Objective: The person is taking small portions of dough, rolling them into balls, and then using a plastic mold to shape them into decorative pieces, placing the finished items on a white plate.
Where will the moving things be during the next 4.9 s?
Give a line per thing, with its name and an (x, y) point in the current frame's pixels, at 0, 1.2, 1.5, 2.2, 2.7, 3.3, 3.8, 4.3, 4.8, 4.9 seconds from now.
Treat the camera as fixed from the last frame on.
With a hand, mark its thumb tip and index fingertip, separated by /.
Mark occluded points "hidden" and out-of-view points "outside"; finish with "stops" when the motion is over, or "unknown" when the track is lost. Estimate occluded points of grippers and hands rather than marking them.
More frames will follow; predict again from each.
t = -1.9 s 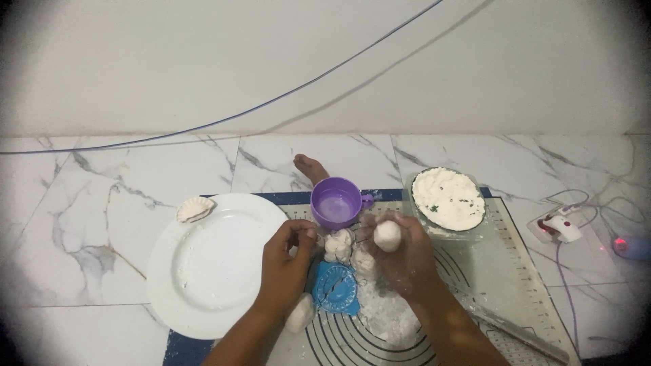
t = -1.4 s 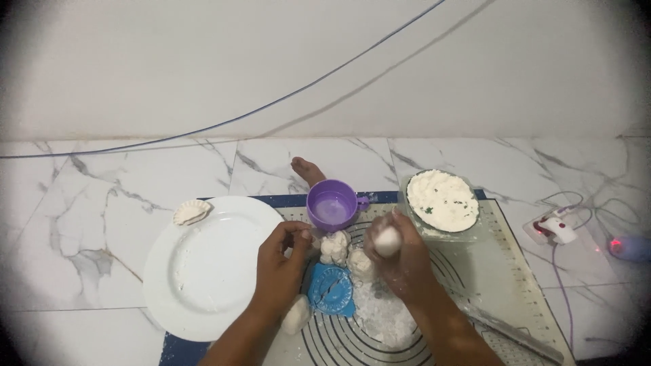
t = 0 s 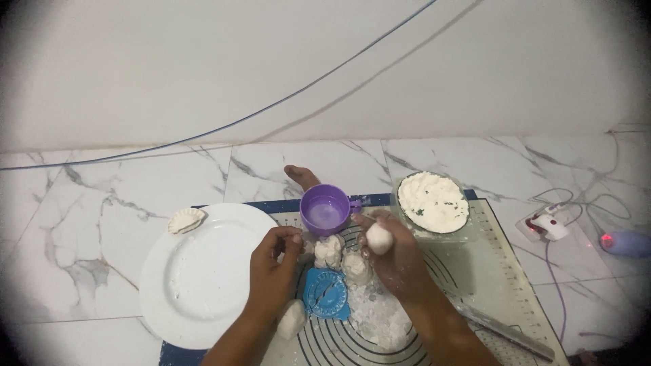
white dough piece: (379, 239) (378, 249) (361, 233) (373, 237) (371, 233) (379, 246) (346, 239) (328, 254) stops
left hand: (300, 241)/(303, 235) (294, 235)/(299, 230) (299, 236)/(304, 232) (300, 236)/(305, 231) (301, 236)/(304, 232) (301, 236)/(304, 230) (318, 246)/(323, 227) (335, 262)/(337, 238) (337, 260)/(333, 231) (336, 264)/(331, 231)
right hand: (380, 220)/(373, 213) (376, 214)/(375, 241) (368, 215)/(358, 215) (376, 214)/(367, 220) (380, 208)/(363, 216) (388, 211)/(371, 232) (337, 256)/(338, 228) (324, 263)/(327, 245) (324, 263)/(331, 240) (324, 263)/(328, 246)

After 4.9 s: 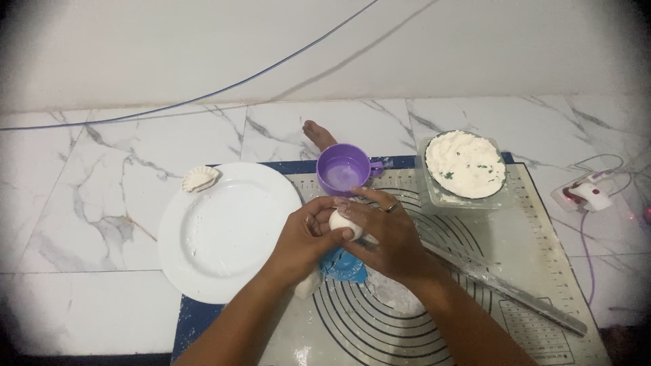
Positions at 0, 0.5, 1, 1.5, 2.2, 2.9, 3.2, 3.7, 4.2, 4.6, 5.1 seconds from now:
white dough piece: (345, 224) (345, 225) (349, 211) (355, 220) (354, 223) (356, 219) (350, 212) (354, 217) (356, 223) stops
left hand: (350, 234)/(346, 201) (348, 234)/(339, 196) (344, 223)/(328, 189) (354, 235)/(338, 197) (355, 238)/(340, 197) (350, 233)/(335, 197) (352, 230)/(330, 187) (348, 228)/(331, 191) (346, 233)/(334, 199) (350, 234)/(337, 197) (349, 230)/(335, 193)
right hand: (338, 233)/(341, 215) (338, 236)/(339, 211) (345, 233)/(354, 194) (354, 220)/(355, 202) (352, 222)/(353, 214) (354, 213)/(354, 215) (355, 206)/(351, 207) (356, 209)/(352, 214) (351, 212)/(353, 216) stops

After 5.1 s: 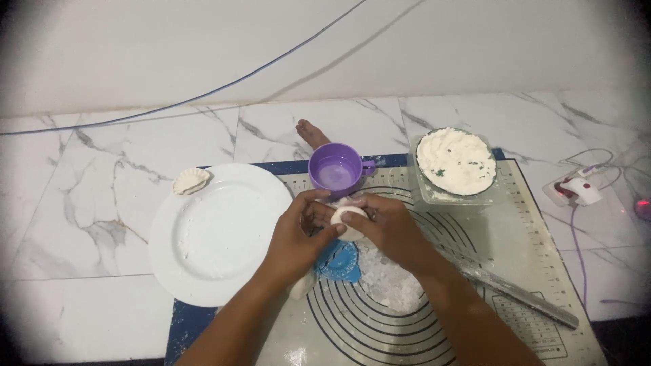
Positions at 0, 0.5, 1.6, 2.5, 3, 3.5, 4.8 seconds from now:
white dough piece: (349, 223) (346, 219) (341, 215) (351, 206) (342, 221) (347, 224) (348, 226)
right hand: (345, 215)/(348, 215) (346, 211)/(346, 194) (343, 215)/(342, 212) (351, 209)/(353, 185) (343, 210)/(341, 204) (346, 214)/(345, 218) (348, 207)/(344, 220)

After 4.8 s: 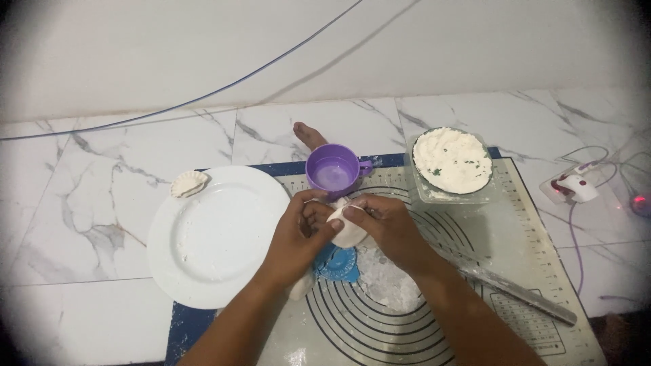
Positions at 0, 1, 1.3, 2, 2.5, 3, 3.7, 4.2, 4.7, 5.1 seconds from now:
white dough piece: (347, 226) (350, 225) (348, 225) (352, 226) (357, 219) (355, 225) (352, 226) (352, 227) (353, 226) (357, 210)
left hand: (339, 225)/(327, 196) (339, 233)/(328, 200) (335, 232)/(325, 200) (340, 235)/(328, 199) (347, 237)/(332, 195) (341, 234)/(330, 201) (340, 233)/(327, 194) (338, 234)/(327, 197) (346, 236)/(328, 191) (324, 210)/(312, 183)
right hand: (346, 207)/(343, 220) (346, 212)/(345, 215) (344, 216)/(342, 220) (342, 213)/(345, 224) (353, 207)/(352, 211) (347, 216)/(347, 218) (344, 217)/(345, 220) (344, 216)/(346, 219) (346, 214)/(346, 220) (357, 201)/(351, 193)

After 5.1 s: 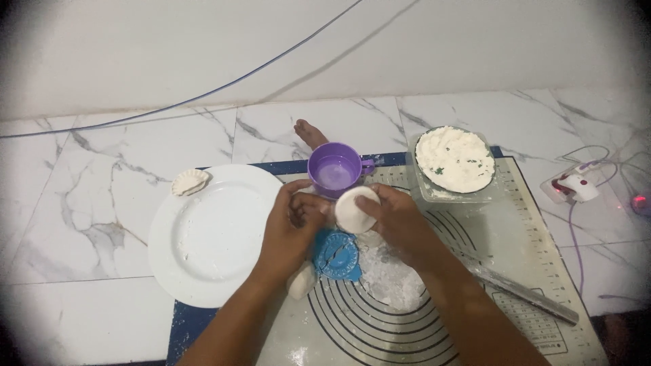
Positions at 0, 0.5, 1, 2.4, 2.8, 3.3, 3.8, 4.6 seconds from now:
white dough piece: (357, 209) (359, 204) (361, 206) (343, 220) (347, 221) (346, 221) (347, 222) (362, 198)
left hand: (324, 209)/(312, 182) (319, 204)/(311, 186) (319, 205)/(313, 187) (341, 231)/(337, 222) (345, 235)/(340, 218) (351, 238)/(334, 196) (345, 238)/(333, 199) (322, 208)/(313, 184)
right hand: (357, 200)/(352, 192) (358, 205)/(359, 175) (354, 210)/(359, 178) (344, 215)/(348, 222) (348, 213)/(348, 215) (351, 210)/(349, 210) (346, 215)/(344, 212) (356, 205)/(358, 181)

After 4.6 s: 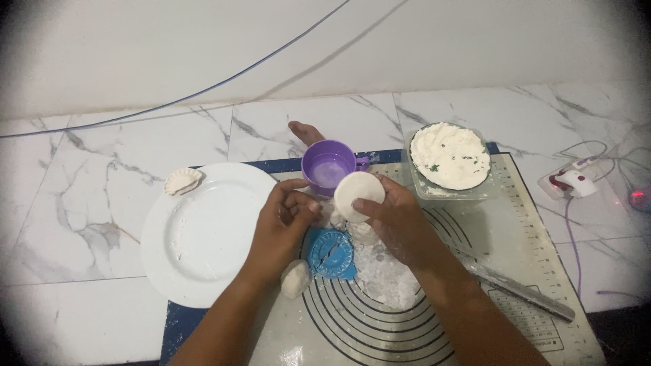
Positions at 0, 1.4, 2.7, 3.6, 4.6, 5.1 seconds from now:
white dough piece: (359, 196) (369, 187) (353, 214) (351, 206) (341, 217) (339, 218)
blue plastic dumpling mold: (331, 254) (338, 258) (352, 212) (345, 205) (332, 216) (327, 217)
left hand: (318, 206)/(309, 182) (320, 242)/(315, 235) (325, 225)/(331, 206) (311, 213)/(327, 204) (318, 230)/(329, 198) (318, 230)/(327, 197)
right hand: (353, 203)/(355, 179) (384, 175)/(376, 164) (351, 209)/(357, 180) (355, 204)/(357, 177) (338, 212)/(344, 190) (317, 252)/(337, 192)

